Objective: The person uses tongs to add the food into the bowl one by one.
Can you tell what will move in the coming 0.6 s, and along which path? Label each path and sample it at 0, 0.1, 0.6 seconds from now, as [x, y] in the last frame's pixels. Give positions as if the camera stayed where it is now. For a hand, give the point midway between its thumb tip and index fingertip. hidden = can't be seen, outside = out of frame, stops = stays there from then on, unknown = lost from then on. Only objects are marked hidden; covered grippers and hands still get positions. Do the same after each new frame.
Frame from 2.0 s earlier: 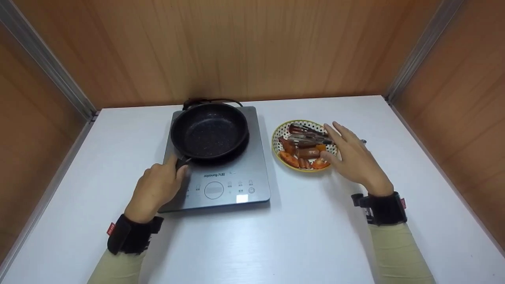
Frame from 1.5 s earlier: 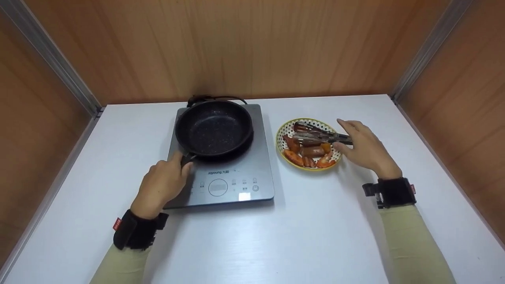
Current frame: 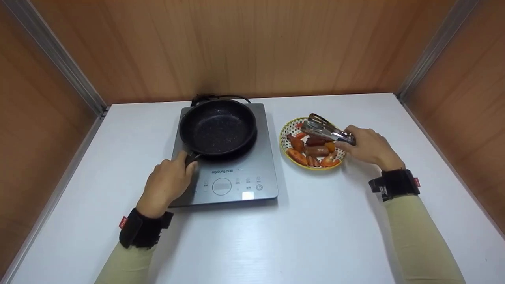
metal tongs: [330, 132] [330, 130] [320, 138]
right hand: [336, 142] [335, 141] [323, 144]

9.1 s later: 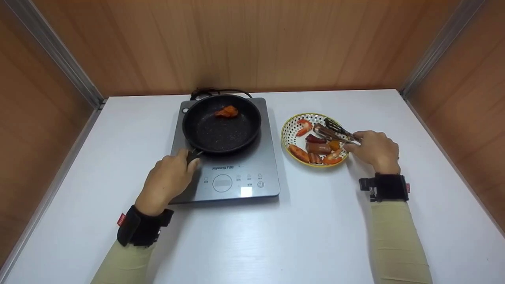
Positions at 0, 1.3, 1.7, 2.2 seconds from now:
metal tongs: [342, 133] [341, 132] [339, 127] [327, 118]
brown pork rib piece: [324, 130] [322, 128] [320, 120] [303, 109]
right hand: [346, 141] [344, 139] [344, 134] [333, 126]

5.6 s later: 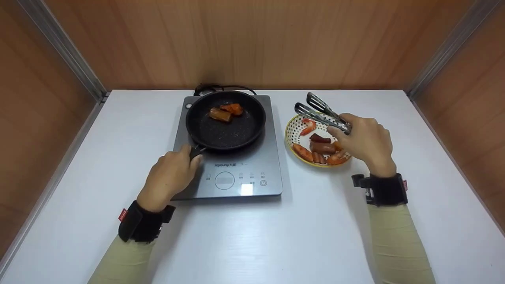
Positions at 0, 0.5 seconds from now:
metal tongs: [325, 114] [333, 132]
right hand: [329, 124] [336, 139]

